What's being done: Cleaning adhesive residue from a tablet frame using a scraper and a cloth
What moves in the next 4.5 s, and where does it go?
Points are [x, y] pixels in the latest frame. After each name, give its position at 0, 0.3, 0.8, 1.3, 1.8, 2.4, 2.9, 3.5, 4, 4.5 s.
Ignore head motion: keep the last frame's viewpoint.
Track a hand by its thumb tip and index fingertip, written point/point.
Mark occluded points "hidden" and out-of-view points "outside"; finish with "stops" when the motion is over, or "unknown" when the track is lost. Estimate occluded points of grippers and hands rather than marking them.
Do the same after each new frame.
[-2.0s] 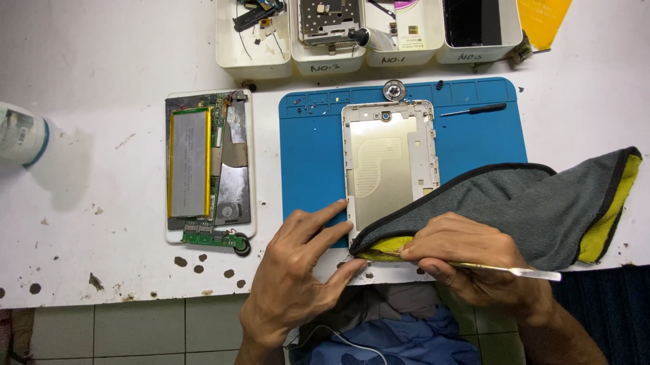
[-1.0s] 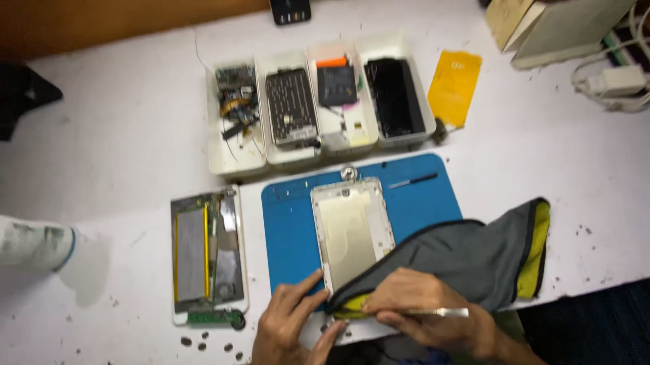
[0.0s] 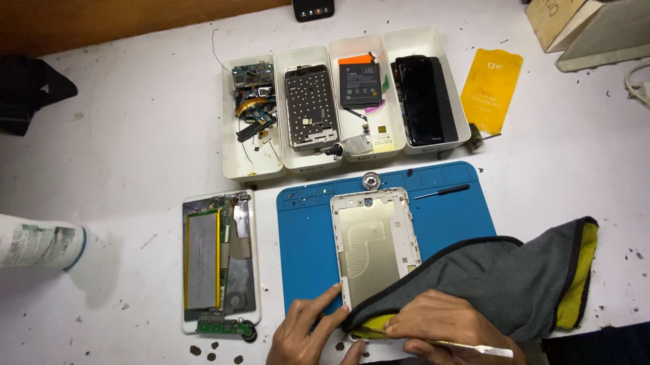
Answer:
grey and yellow cloth: [496, 282] [500, 284] [493, 293] [490, 293] [490, 295] [489, 294] [487, 294] [492, 293] [488, 294] [486, 294]
thin metal scraper: [442, 344] [445, 346] [440, 358] [443, 357] [445, 360] [442, 362] [436, 357] [450, 347] [440, 350] [431, 352]
right hand: [407, 346]/[387, 329] [407, 346]/[389, 333] [399, 356]/[381, 338] [408, 356]/[392, 342] [410, 357]/[394, 345] [407, 358]/[393, 344] [403, 361]/[385, 339] [413, 341]/[398, 331] [407, 349]/[391, 337] [398, 354]/[381, 340]

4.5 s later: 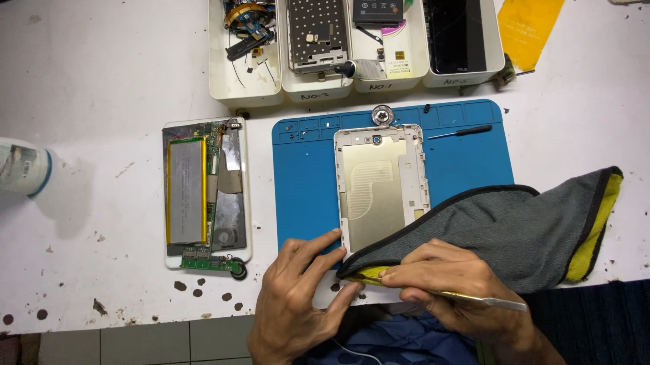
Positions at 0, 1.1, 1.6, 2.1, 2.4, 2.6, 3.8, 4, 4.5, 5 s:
thin metal scraper: [441, 293] [451, 293] [443, 298] [448, 298] [445, 298] [453, 294] [455, 295] [444, 299] [444, 302] [452, 302]
right hand: [405, 293]/[385, 281] [415, 290]/[395, 278] [409, 299]/[389, 279] [414, 296]/[394, 282] [410, 299]/[391, 279] [418, 290]/[397, 281] [420, 292]/[400, 278] [405, 299]/[389, 276] [407, 301]/[391, 279] [415, 300]/[399, 282]

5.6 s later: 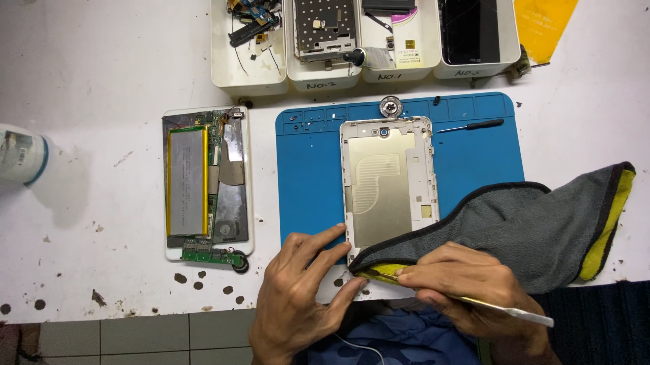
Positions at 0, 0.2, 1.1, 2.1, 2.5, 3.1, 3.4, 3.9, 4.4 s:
thin metal scraper: [460, 298] [463, 301] [475, 288] [445, 310] [447, 299] [446, 313] [459, 305] [488, 295] [491, 302]
left hand: [365, 277]/[346, 244] [365, 277]/[350, 242] [364, 276]/[344, 242] [363, 274]/[343, 237] [363, 274]/[343, 239] [363, 274]/[345, 239] [365, 275]/[356, 248] [363, 276]/[348, 247] [347, 257]/[349, 251]
right hand: [420, 295]/[403, 277] [423, 296]/[406, 280] [432, 278]/[413, 263] [404, 299]/[385, 282] [404, 291]/[383, 276] [401, 303]/[381, 284] [417, 300]/[395, 285] [513, 324]/[456, 294] [525, 318]/[430, 271]

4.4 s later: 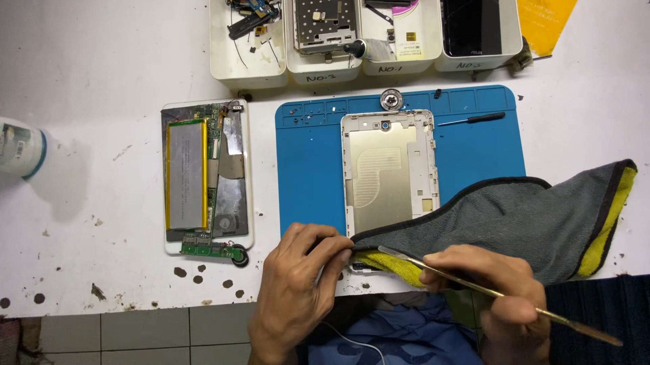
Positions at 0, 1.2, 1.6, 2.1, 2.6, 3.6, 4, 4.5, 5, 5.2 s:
thin metal scraper: [493, 293] [474, 242] [521, 267] [468, 248] [458, 245] [441, 267] [439, 274] [435, 269] [428, 283] [426, 282]
left hand: [348, 249]/[349, 244] [342, 259]/[348, 255] [341, 257]/[346, 254] [340, 250]/[349, 243] [341, 255]/[346, 254] [360, 274]/[348, 233] [359, 267]/[349, 231] [372, 277]/[354, 223] [365, 272]/[351, 226] [369, 267]/[354, 225]
right hand: [527, 307]/[431, 263] [470, 267]/[454, 209] [483, 289]/[490, 255] [488, 251]/[433, 245] [470, 241]/[421, 244] [403, 269]/[387, 260] [403, 277]/[384, 263] [392, 271]/[375, 248] [390, 278]/[375, 269] [388, 279]/[373, 266]

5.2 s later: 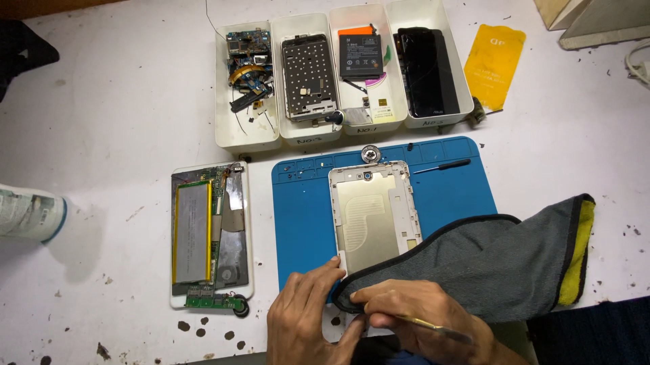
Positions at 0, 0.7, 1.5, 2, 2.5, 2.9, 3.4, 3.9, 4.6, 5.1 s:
thin metal scraper: [411, 319] [413, 316] [420, 319] [420, 316] [422, 312] stops
right hand: [376, 318]/[363, 307] [390, 327]/[370, 311] [387, 324]/[362, 306] [389, 318]/[362, 306] [387, 313]/[366, 308] stops

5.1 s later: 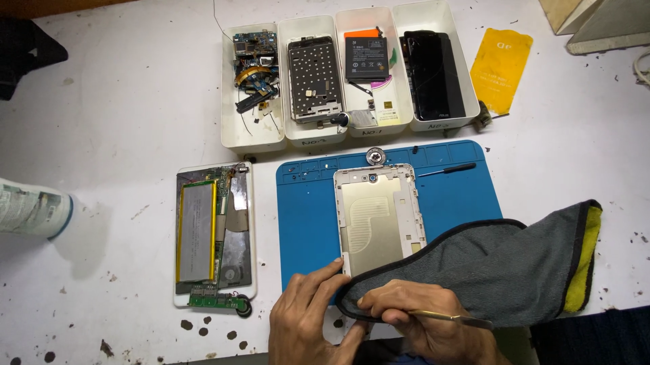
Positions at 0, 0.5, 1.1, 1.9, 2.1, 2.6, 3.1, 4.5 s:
right hand: [389, 312]/[369, 312] [389, 311]/[371, 313] [387, 318]/[371, 315] [378, 317]/[362, 309] stops

